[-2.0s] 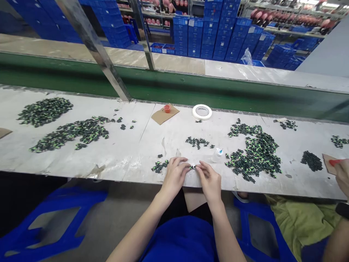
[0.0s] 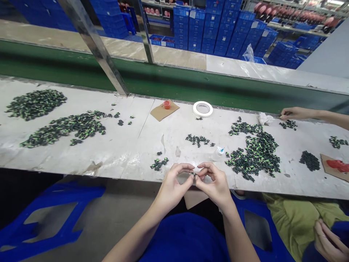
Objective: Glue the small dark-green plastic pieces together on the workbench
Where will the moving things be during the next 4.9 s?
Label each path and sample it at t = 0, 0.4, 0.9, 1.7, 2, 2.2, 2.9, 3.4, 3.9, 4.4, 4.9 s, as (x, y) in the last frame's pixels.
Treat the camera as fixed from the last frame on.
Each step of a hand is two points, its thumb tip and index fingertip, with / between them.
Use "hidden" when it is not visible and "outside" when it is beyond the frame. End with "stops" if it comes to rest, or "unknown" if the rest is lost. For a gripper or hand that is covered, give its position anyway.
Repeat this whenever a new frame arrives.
small glue bottle with blue tip: (220, 152) (220, 152) (220, 152) (218, 167) (213, 167) (212, 167) (220, 164) (200, 152) stops
small dark-green plastic piece: (195, 175) (216, 171) hidden hidden hidden hidden hidden hidden hidden hidden hidden
left hand: (193, 174)/(194, 170) (185, 166)/(186, 156) (162, 150)/(167, 151) (192, 165)/(194, 160) (192, 164)/(193, 160) (191, 164)/(193, 161) (192, 164)/(193, 161) (192, 164)/(194, 164) (191, 165)/(192, 165) (193, 169)/(197, 167) (195, 172)/(199, 169)
right hand: (196, 177)/(197, 168) (219, 173)/(223, 166) (213, 157)/(220, 151) (216, 163)/(215, 167) (209, 163)/(210, 168) (209, 162)/(210, 168) (216, 161)/(217, 164) (194, 160)/(205, 149) (210, 143)/(209, 146) (209, 170)/(205, 167) (200, 173)/(197, 171)

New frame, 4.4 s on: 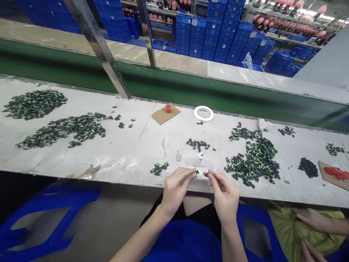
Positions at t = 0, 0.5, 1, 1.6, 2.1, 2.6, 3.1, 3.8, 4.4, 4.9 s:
small glue bottle with blue tip: (201, 157) (201, 157) (201, 157) (201, 157) (199, 159) (219, 173) (208, 173) (208, 173) (211, 161) (207, 159)
small dark-green plastic piece: (197, 172) (198, 175) (200, 180) hidden hidden hidden hidden hidden hidden hidden
small dark-green plastic piece: (206, 174) (200, 175) (202, 180) hidden hidden hidden hidden hidden hidden hidden
left hand: (194, 174)/(198, 173) (196, 178)/(200, 175) (199, 181)/(202, 180) (167, 162)/(170, 160) (178, 160)/(175, 161) (188, 170)/(191, 166) (187, 168)/(189, 168) (186, 169)/(189, 170) (186, 170)/(190, 168) (188, 172)/(191, 173)
right hand: (210, 176)/(206, 173) (201, 179)/(198, 177) (202, 183)/(203, 172) (224, 169)/(231, 161) (193, 161)/(200, 156) (224, 169)/(220, 170) (209, 170)/(210, 177) (209, 170)/(212, 182) (204, 165)/(215, 163) (222, 152)/(222, 150)

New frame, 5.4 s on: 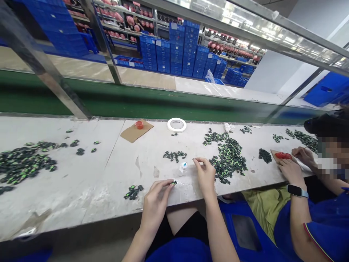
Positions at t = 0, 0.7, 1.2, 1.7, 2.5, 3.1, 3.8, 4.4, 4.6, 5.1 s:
small glue bottle with blue tip: (183, 168) (183, 168) (183, 168) (183, 168) (184, 167) (188, 173) (183, 172) (185, 173) (191, 167) (182, 165)
small dark-green plastic piece: (174, 183) (174, 183) (173, 187) (185, 185) hidden hidden hidden hidden hidden hidden
small dark-green plastic piece: (194, 159) (176, 183) (175, 187) (186, 184) hidden hidden hidden hidden hidden hidden
left hand: (171, 184)/(173, 183) (172, 186)/(175, 184) (173, 190)/(176, 186) (176, 189)/(176, 180) (162, 181)/(165, 183) (165, 181)/(167, 175) stops
right hand: (195, 160)/(193, 162) (178, 185)/(176, 184) (177, 190)/(177, 179) (189, 186)/(191, 177) (181, 171)/(188, 166) (189, 171)/(191, 174) (184, 171)/(187, 175) (188, 171)/(191, 176) (189, 170)/(197, 171) (185, 172)/(189, 158)

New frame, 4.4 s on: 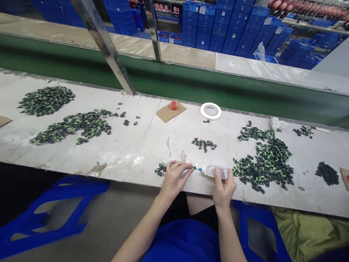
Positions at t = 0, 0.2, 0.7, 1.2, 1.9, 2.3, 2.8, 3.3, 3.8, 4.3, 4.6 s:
small glue bottle with blue tip: (215, 172) (223, 167) (212, 161) (212, 161) (212, 161) (212, 161) (212, 161) (212, 161) (212, 161) (216, 165) (221, 173)
small dark-green plastic piece: (194, 168) (194, 168) (194, 170) (195, 171) (197, 174) (203, 179) (202, 181) (204, 185) hidden hidden hidden
small dark-green plastic piece: hidden hidden hidden hidden (230, 158) (206, 180) (204, 181) (206, 185) hidden hidden hidden
left hand: (191, 169)/(193, 168) (192, 169)/(193, 168) (192, 171)/(194, 168) (192, 171)/(194, 171) (193, 176)/(196, 175) (200, 180)/(204, 178) (200, 183)/(203, 180) (203, 186)/(190, 176) (166, 168)/(169, 165) (173, 163)/(175, 167) (190, 172)/(192, 172)
right hand: (217, 169)/(219, 176) (220, 169)/(227, 172) (214, 169)/(221, 155) (214, 148)/(212, 148) (229, 159)/(223, 158) (208, 183)/(204, 180) (206, 185)/(204, 179) (206, 189)/(208, 176) (236, 167)/(242, 160) (207, 170)/(213, 164) (223, 171)/(220, 172)

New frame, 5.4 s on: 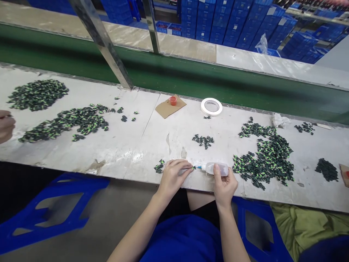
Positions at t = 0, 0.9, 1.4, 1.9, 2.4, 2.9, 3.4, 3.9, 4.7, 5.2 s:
small glue bottle with blue tip: (215, 169) (208, 158) (200, 155) stops
small dark-green plastic piece: (194, 167) (194, 168) (194, 168) (195, 168) (200, 174) (201, 181) (202, 181) (204, 188) (201, 184) hidden
small dark-green plastic piece: hidden hidden hidden (219, 147) (202, 174) (203, 181) (204, 181) (206, 188) (203, 185) hidden
left hand: (192, 168)/(192, 168) (192, 169)/(192, 167) (191, 169)/(192, 167) (192, 169)/(194, 169) (197, 176)/(195, 167) (200, 180)/(198, 170) (200, 183)/(199, 171) (203, 189)/(203, 175) (197, 183)/(195, 166) (153, 161)/(164, 160)
right hand: (215, 166)/(215, 172) (202, 164)/(216, 160) (212, 145)/(208, 145) (219, 150)/(215, 147) (205, 178)/(201, 174) (204, 184)/(201, 183) (207, 185)/(202, 185) (208, 191)/(203, 189) (206, 188)/(200, 186) (231, 168)/(234, 159)

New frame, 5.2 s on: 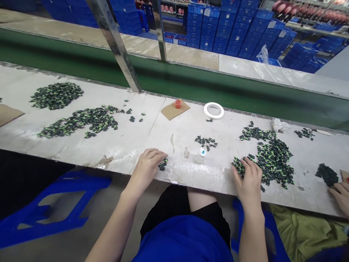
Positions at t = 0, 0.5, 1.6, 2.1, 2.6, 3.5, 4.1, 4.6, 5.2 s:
small glue bottle with blue tip: (201, 154) (208, 162) (212, 173) (211, 172) (212, 172) (194, 154) stops
small dark-green plastic piece: hidden (176, 160) (192, 169) (192, 168) (192, 169) (192, 172) (196, 168) (199, 172) (203, 177)
small dark-green plastic piece: hidden hidden hidden hidden hidden (211, 147) (198, 168) (201, 172) (204, 177)
left hand: (158, 159)/(168, 158) (170, 158)/(179, 160) (189, 168)/(193, 165) (190, 168)/(191, 169) (191, 169)/(191, 169) (190, 172)/(194, 171) (193, 169)/(196, 167) (197, 173)/(199, 171) (202, 179)/(205, 178)
right hand: (231, 168)/(235, 160) (201, 166)/(208, 160) (211, 170)/(212, 179) (210, 169)/(212, 179) (212, 168)/(212, 177) (212, 150)/(211, 149) (201, 170)/(196, 169) (202, 173)/(198, 176) (205, 180)/(203, 181)

